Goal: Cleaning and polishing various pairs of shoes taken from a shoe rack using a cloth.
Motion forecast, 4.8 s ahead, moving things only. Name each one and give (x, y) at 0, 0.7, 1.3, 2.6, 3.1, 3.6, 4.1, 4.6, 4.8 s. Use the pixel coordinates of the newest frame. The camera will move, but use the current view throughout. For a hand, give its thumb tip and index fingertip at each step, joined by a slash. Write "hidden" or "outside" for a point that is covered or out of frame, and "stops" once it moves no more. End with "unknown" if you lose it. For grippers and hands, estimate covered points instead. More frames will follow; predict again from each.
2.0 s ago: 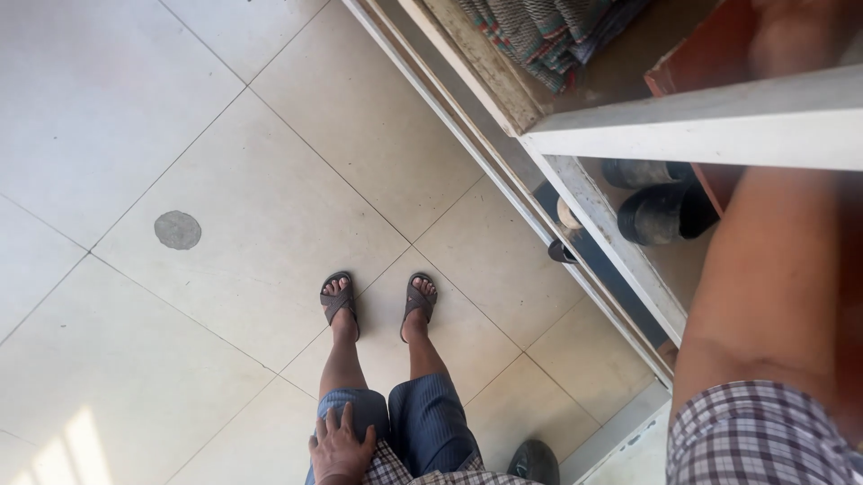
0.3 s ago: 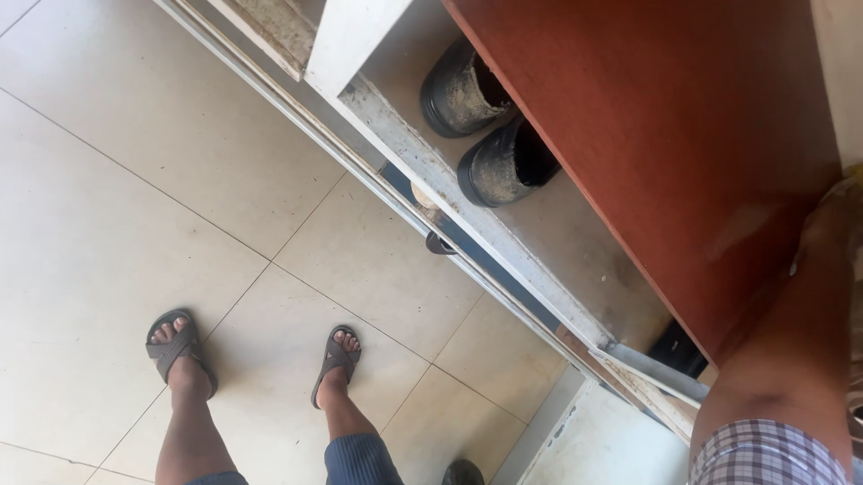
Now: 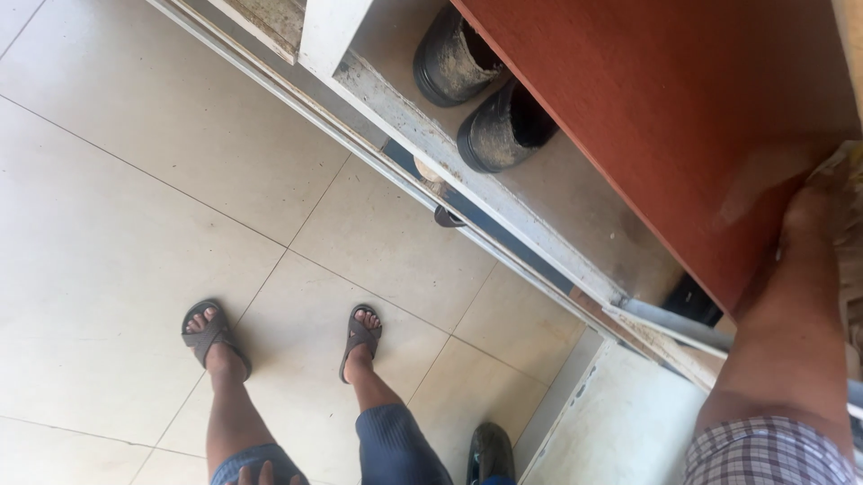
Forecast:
white and yellow cloth: (844, 172) (673, 204) (411, 431) outside (479, 477) outside outside outside outside
black leather slip-on shoe: (504, 131) (504, 131) (504, 131) (530, 208) (531, 313) outside hidden outside outside
left hand: (304, 463)/(272, 450) (275, 456)/(245, 436) (336, 315)/(334, 282) (512, 222)/(490, 192) (454, 291)/(451, 274) outside outside outside outside/(588, 484)
right hand: (843, 164)/outside (630, 237)/(661, 199) (407, 383)/(399, 383) (513, 482)/(480, 464) (492, 479)/(488, 456) outside outside unknown

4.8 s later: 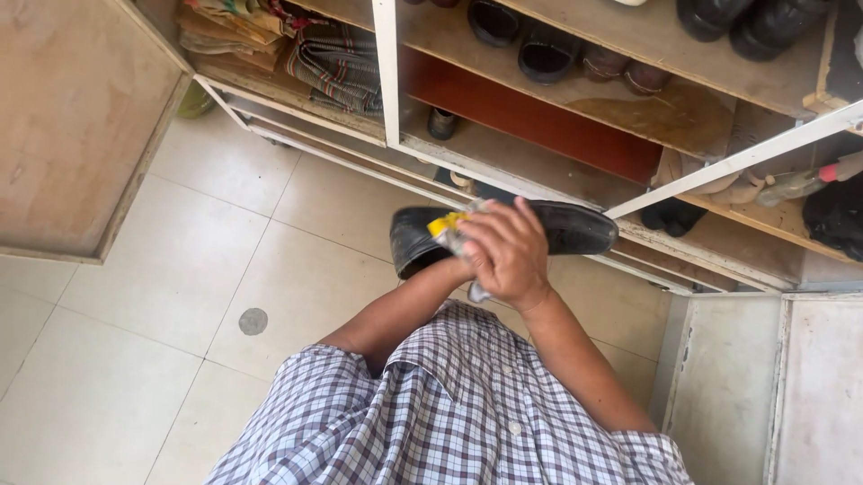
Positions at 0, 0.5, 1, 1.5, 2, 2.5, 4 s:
white and yellow cloth: (458, 236) (483, 224) (498, 224) (522, 193) (547, 162) (525, 164) (496, 215)
black leather slip-on shoe: (519, 229) (445, 234) (446, 239) (453, 232) (461, 223) (449, 234) (485, 197)
left hand: (509, 232)/(519, 219) (503, 228)/(519, 222) (483, 227)/(503, 225) (477, 211)/(485, 203) (489, 232)/(502, 206) (482, 234)/(482, 205) (485, 209)/(506, 202)
right hand: (474, 236)/(469, 218) (507, 235)/(497, 228) (510, 223)/(510, 219) (535, 195)/(531, 185) (560, 165)/(560, 154) (535, 164)/(534, 152) (491, 239)/(489, 213)

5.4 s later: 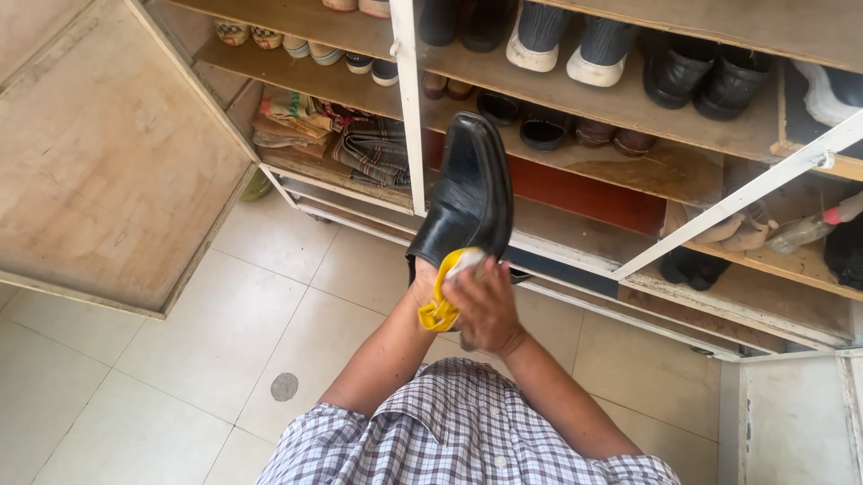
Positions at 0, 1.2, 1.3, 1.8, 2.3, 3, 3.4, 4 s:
white and yellow cloth: (450, 286) (489, 233) (528, 262) (538, 211) (536, 216) (497, 212) (526, 235) (521, 204)
black leather slip-on shoe: (467, 199) (449, 276) (462, 267) (455, 266) (460, 259) (480, 169) (459, 162) (426, 230)
left hand: (448, 216)/(477, 211) (504, 267)/(510, 249) (504, 267)/(510, 247) (495, 255)/(500, 231) (508, 248)/(519, 220) (471, 184)/(498, 174) (449, 162)/(474, 147) (484, 234)/(507, 222)
right hand: (457, 313)/(447, 280) (493, 213)/(487, 215) (440, 258)/(433, 252) (550, 197)/(549, 169) (556, 198)/(554, 171) (493, 231)/(521, 194) (532, 242)/(516, 214) (533, 196)/(535, 174)

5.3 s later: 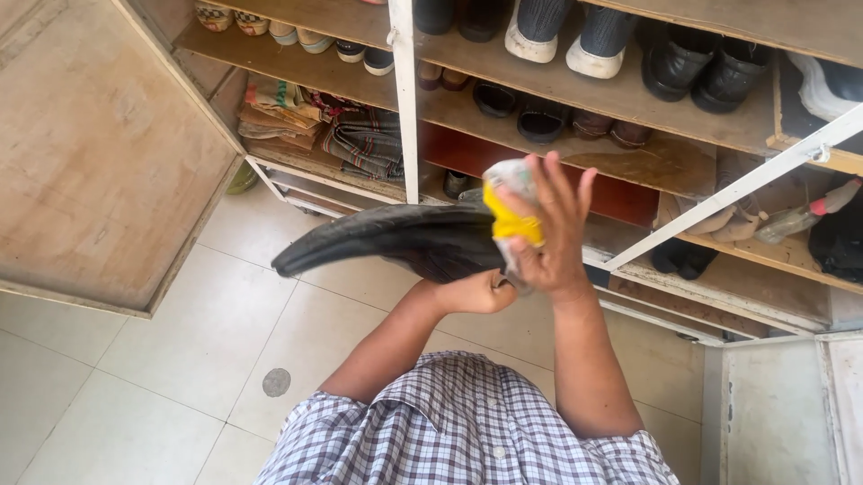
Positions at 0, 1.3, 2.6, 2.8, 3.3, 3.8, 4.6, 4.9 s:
white and yellow cloth: (511, 213) (542, 246) (490, 281) (491, 279) (479, 295) (548, 258) (576, 320) (553, 299)
black leather slip-on shoe: (411, 240) (500, 235) (499, 194) (497, 188) (512, 219) (492, 230) (472, 230) (488, 223)
left hand: (510, 286)/(519, 265) (478, 242)/(519, 216) (455, 178)/(478, 163) (449, 170)/(477, 155) (451, 180)/(510, 182) (499, 221)/(518, 204) (529, 353)/(540, 348) (510, 351)/(517, 347)
right hand: (516, 238)/(503, 188) (550, 268)/(555, 211) (481, 286)/(492, 265) (477, 290)/(503, 259) (470, 301)/(477, 273) (580, 218)/(579, 184) (553, 265)/(540, 235) (544, 267)/(529, 231)

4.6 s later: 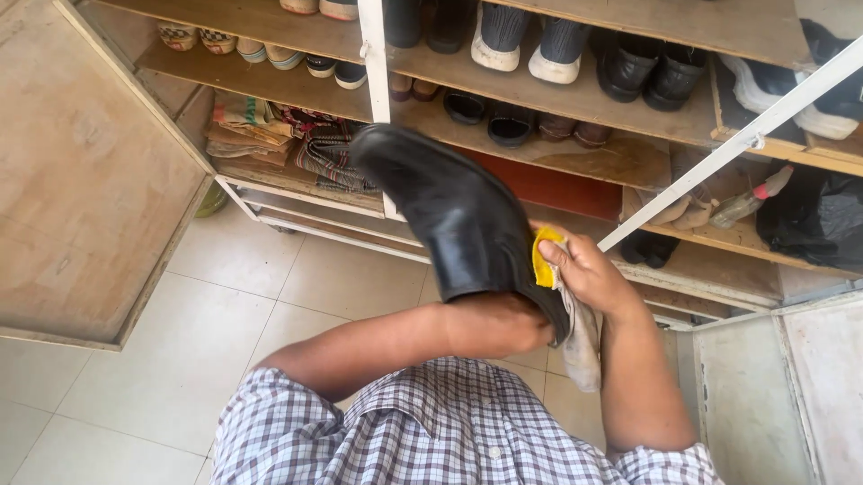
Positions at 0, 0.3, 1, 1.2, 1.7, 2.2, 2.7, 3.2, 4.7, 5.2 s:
white and yellow cloth: (566, 296) (541, 281) (477, 299) (515, 272) (449, 283) (496, 278) (479, 285) hidden outside (691, 236)
black leather slip-on shoe: (461, 222) (473, 216) (431, 233) (434, 259) (415, 312) (430, 306) (442, 308) (519, 276) (682, 226) (643, 176)
left hand: (527, 332)/(536, 326) (507, 335)/(513, 331) (433, 243)/(439, 232) (448, 277)/(448, 258) (447, 329)/(456, 322) (458, 328)/(452, 335) (459, 333)/(466, 331) (490, 296)/(494, 287) (682, 197)/(714, 198) (651, 160)/(688, 165)
right hand: (540, 247)/(524, 221) (531, 251)/(512, 221) (479, 262)/(476, 244) (553, 240)/(559, 222) (448, 289)/(452, 278) (500, 281)/(507, 272) (475, 277)/(482, 279) (526, 312)/(523, 302) outside (676, 242)/(694, 236)

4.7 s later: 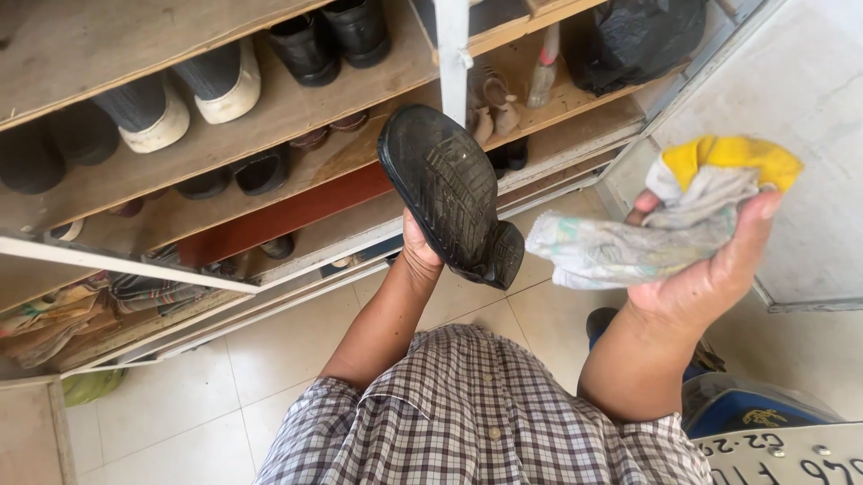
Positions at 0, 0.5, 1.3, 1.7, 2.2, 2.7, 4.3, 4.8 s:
white and yellow cloth: (661, 216) (437, 227) (518, 323) (578, 352) (655, 218) (631, 31) (525, 272) hidden
black leather slip-on shoe: (448, 195) (375, 177) (451, 238) (536, 252) (659, 76) outside hidden hidden
black leather slip-on shoe: (278, 247) (278, 247) (278, 247) (278, 247) (278, 247) (278, 247) (278, 247) (298, 255)
left hand: (427, 169)/(455, 149) (370, 156)/(406, 138) (407, 204)/(433, 204) (547, 245)/(529, 244) (637, 120)/(645, 62) (427, 267)/(419, 261) (327, 277)/(313, 273) (299, 264)/(291, 254)
right hand: (772, 210)/(728, 165) (428, 243)/(440, 225) (522, 269)/(523, 262) (609, 313)/(581, 297) (718, 154)/(675, 147) outside (528, 241)/(524, 265) unknown

